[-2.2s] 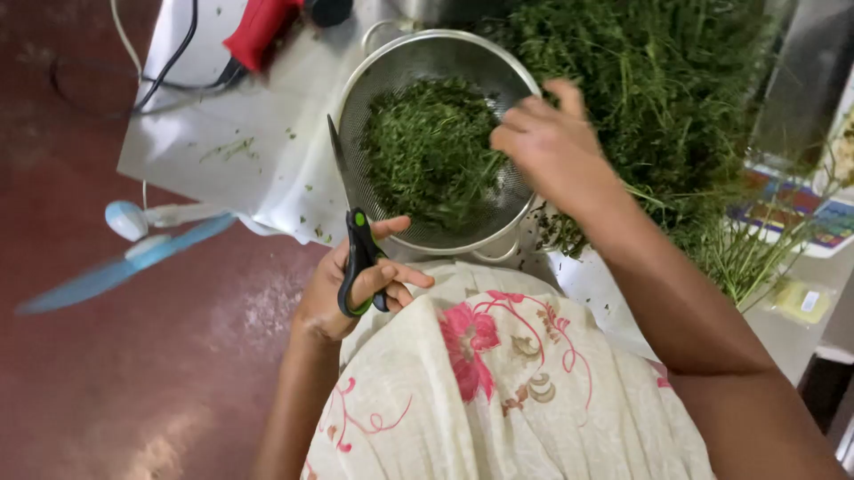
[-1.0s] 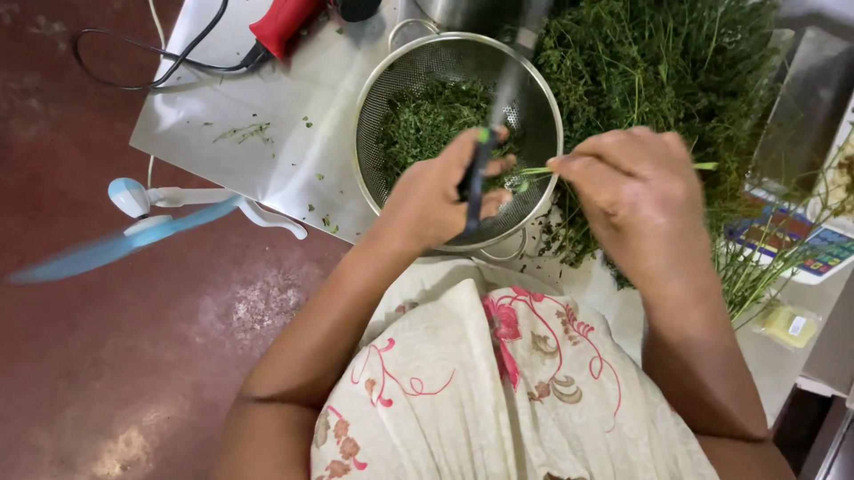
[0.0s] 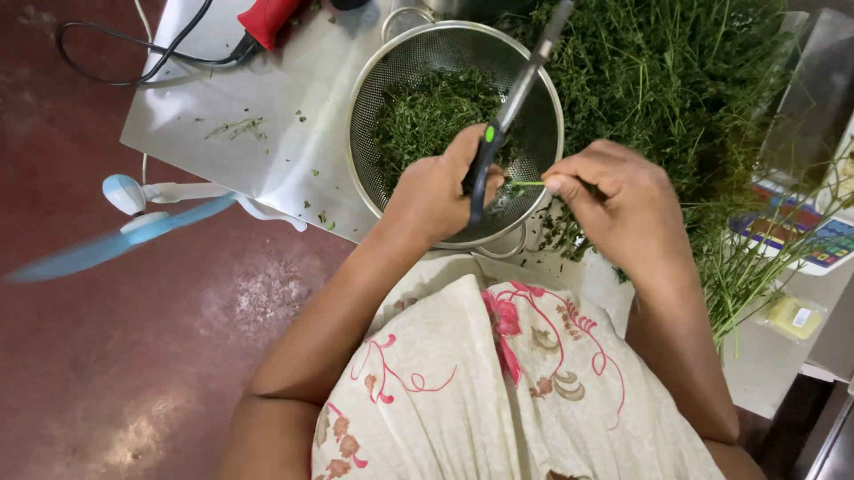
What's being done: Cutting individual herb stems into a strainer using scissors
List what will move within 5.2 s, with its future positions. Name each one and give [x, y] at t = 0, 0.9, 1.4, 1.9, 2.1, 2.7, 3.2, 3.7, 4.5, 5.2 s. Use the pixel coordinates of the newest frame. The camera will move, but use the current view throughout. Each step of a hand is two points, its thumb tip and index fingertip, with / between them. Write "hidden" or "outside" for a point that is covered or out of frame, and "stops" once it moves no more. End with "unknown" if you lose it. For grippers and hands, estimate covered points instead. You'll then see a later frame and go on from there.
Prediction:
black and green scissors: [491, 137] [444, 228] [426, 212] [424, 202] [414, 226] [440, 204] [455, 210] [409, 243] [417, 229] [429, 198]
thin herb stem: [536, 184] [524, 154] [503, 170] [515, 160] [541, 159] [540, 197] [510, 186] [501, 173] [504, 184] [489, 186]
left hand: [502, 186]/[495, 131] [409, 272]/[430, 210] [383, 246]/[395, 190] [379, 217]/[391, 181] [408, 289]/[404, 263] [439, 256]/[448, 227] [450, 260]/[457, 247] [383, 292]/[392, 229] [378, 268]/[396, 203] [379, 225]/[409, 165]
right hand: [550, 177]/[543, 182] [541, 158]/[542, 157] [515, 173]/[513, 176] [525, 164]/[523, 164] [561, 166]/[560, 163] [553, 202]/[556, 195] [500, 204]/[503, 180] [504, 175]/[497, 165] [507, 186]/[508, 160] [491, 186]/[493, 183]

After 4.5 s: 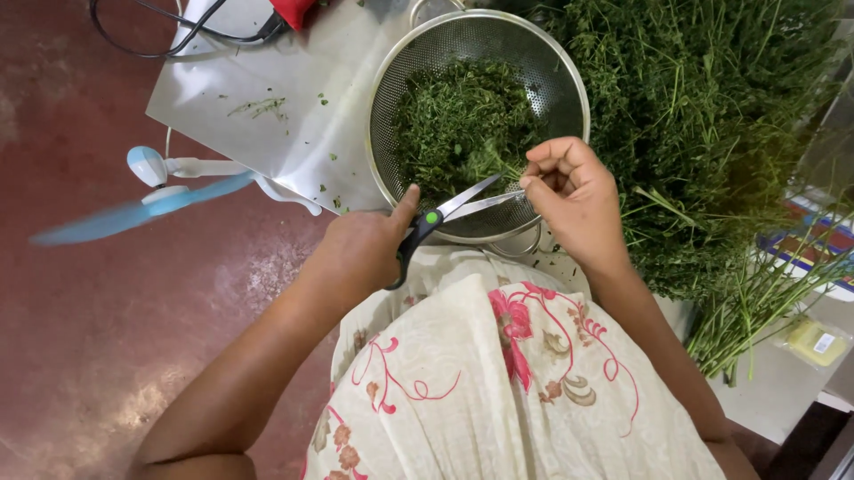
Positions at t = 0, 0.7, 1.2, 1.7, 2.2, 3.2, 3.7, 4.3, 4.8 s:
black and green scissors: [432, 219] [447, 188] [447, 230] [463, 202] [448, 179] [464, 191] [443, 199] [483, 204] [483, 212]
thin herb stem: [526, 179] [509, 180] [542, 165] [541, 187] [581, 177] [808, 255] hidden hidden hidden
bent herb stem: hidden hidden hidden hidden hidden hidden hidden [616, 222] [651, 166]
left hand: [390, 255]/[413, 191] [395, 212]/[429, 153] [427, 288]/[451, 253] [440, 247]/[474, 226] [450, 226]/[469, 213] [466, 219]/[505, 204] [450, 231]/[486, 212] [473, 236]/[515, 236] [483, 265]/[530, 239]
right hand: [528, 182]/[531, 154] [511, 180]/[515, 176] [549, 169]/[551, 158] [539, 187]/[541, 181] [589, 184]/[592, 173] [789, 218]/[784, 218] [651, 154]/[669, 143] [618, 209]/[617, 209] [626, 177]/[615, 179]

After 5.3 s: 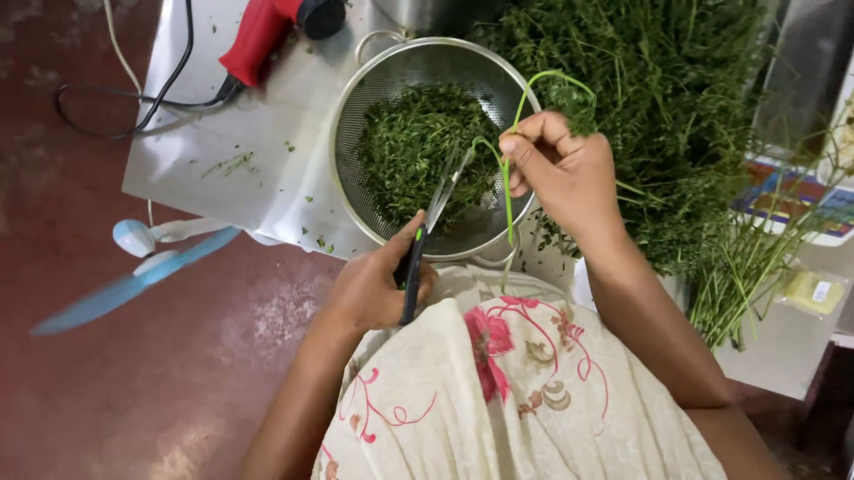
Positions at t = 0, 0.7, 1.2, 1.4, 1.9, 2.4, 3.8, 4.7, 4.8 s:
black and green scissors: [422, 233] [426, 222] [427, 236] [436, 217] [432, 208] [443, 200] [426, 214] [461, 209] [456, 210]
bent herb stem: [512, 133] [475, 162] [486, 151] [478, 168] [558, 190] [798, 262] hidden hidden hidden
left hand: [434, 292]/[424, 211] [431, 269]/[443, 239] [420, 288]/[470, 260] [427, 269]/[481, 243] [448, 249]/[471, 233] [462, 243]/[477, 224] [454, 254]/[466, 232] [488, 253]/[497, 228] [485, 253]/[493, 228]
right hand: [507, 141]/[508, 144] [472, 170]/[469, 175] [499, 163]/[481, 169] [497, 181]/[479, 190] [574, 214]/[564, 220] [786, 241]/[801, 233] unknown

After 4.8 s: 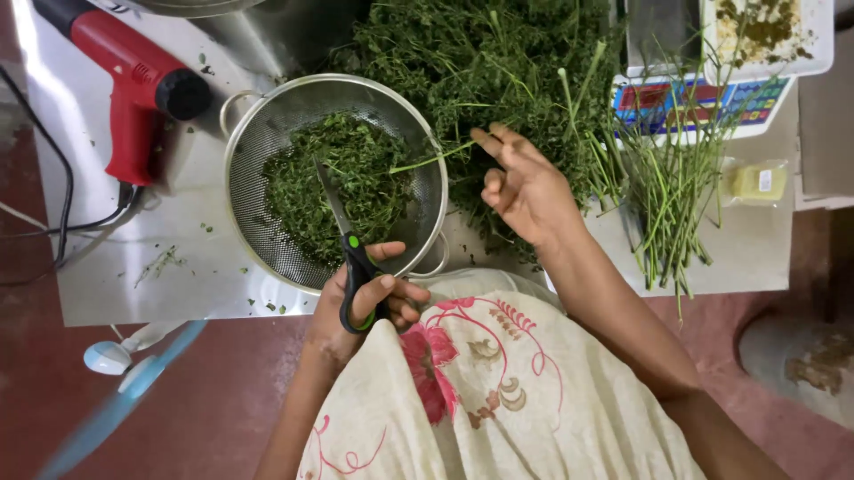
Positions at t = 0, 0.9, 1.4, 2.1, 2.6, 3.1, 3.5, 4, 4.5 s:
black and green scissors: [352, 244] [346, 247] [339, 259] [345, 276] [327, 325] [344, 254] [342, 278] [348, 263] [341, 292]
long thick herb stem: [568, 93] [525, 124] [492, 123] [663, 56] [373, 106] [343, 151] [372, 130] [357, 142] [405, 120]
left hand: [392, 277]/[400, 246] [389, 279]/[394, 251] [382, 289]/[385, 257] [383, 336]/[400, 269] [326, 408]/[401, 303] [378, 296]/[396, 253] [366, 324]/[393, 272] [376, 306]/[396, 264] [369, 348]/[402, 286]
right hand: [505, 149]/[492, 130] [524, 131]/[525, 124] [515, 109]/[509, 81] outside [354, 122]/[373, 129] [329, 188]/[346, 191] [357, 160]/[367, 170] [351, 179]/[367, 190] [360, 149]/[364, 149]

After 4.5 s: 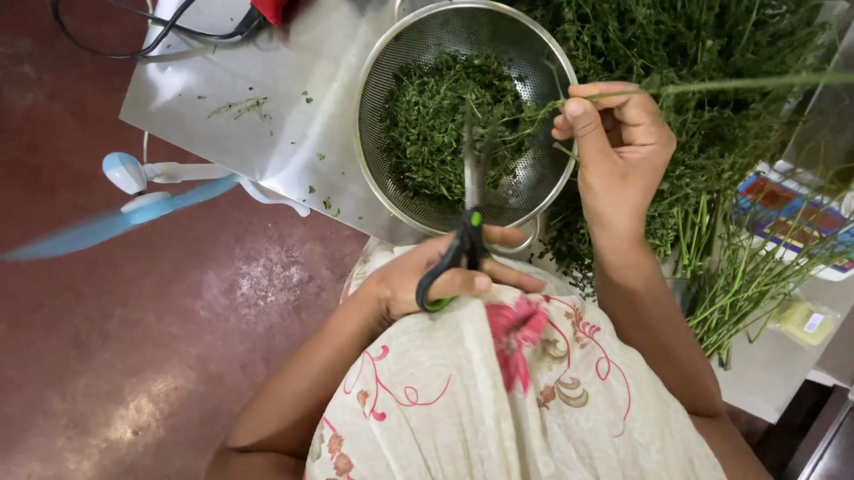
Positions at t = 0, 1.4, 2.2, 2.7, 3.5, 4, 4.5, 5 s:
black and green scissors: [474, 220] [505, 201] [512, 217] [511, 195] [494, 205] [466, 187] [498, 183] [468, 186]
long thick herb stem: [640, 91] [629, 81] [677, 66] [691, 78] [559, 99] [707, 138] [806, 249] hidden
branched leafy herb stem: hidden hidden hidden hidden hidden hidden [648, 169] [629, 161]
left hand: [488, 285]/[525, 245] [515, 256]/[551, 232] [508, 281]/[558, 244] [529, 246]/[547, 240] [501, 274]/[549, 224] [490, 242]/[509, 209] [520, 237]/[531, 208] [496, 236]/[506, 208]
right hand: [575, 95]/[575, 97] [544, 119]/[548, 127] [626, 67]/[622, 75] [637, 78]/[630, 89] [544, 133]/[554, 133] [624, 146]/[627, 146] [820, 274]/[782, 247] [615, 175]/[626, 158]

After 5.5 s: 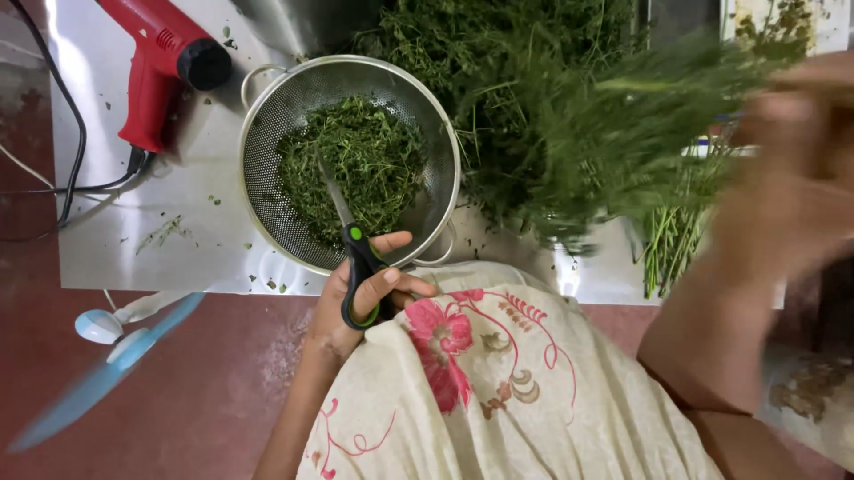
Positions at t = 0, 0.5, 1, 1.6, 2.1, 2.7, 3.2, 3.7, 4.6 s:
black and green scissors: [354, 235] [346, 244] [358, 238] [296, 244] [321, 237] [244, 262] [144, 196] [57, 144] [81, 229]
branched leafy herb stem: [654, 107] [588, 84] [651, 19] [340, 187] [356, 215] [335, 233] [267, 188] [191, 138] [192, 196]
left hand: [396, 270]/[407, 239] [392, 281]/[402, 244] [401, 286]/[407, 244] [353, 259]/[335, 226] [362, 246]/[353, 225] [328, 286]/[296, 247] [215, 262]/[226, 202] [129, 225]/[161, 160] [184, 279]/[177, 232]
right hand: [780, 86]/[781, 90] [641, 31]/[635, 34] [780, 97]/[768, 106] [375, 206]/[360, 206] [368, 271]/[359, 269] [394, 173]/[378, 168] [487, 96]/[506, 98] [467, 201]/[455, 103] [376, 174]/[355, 127]

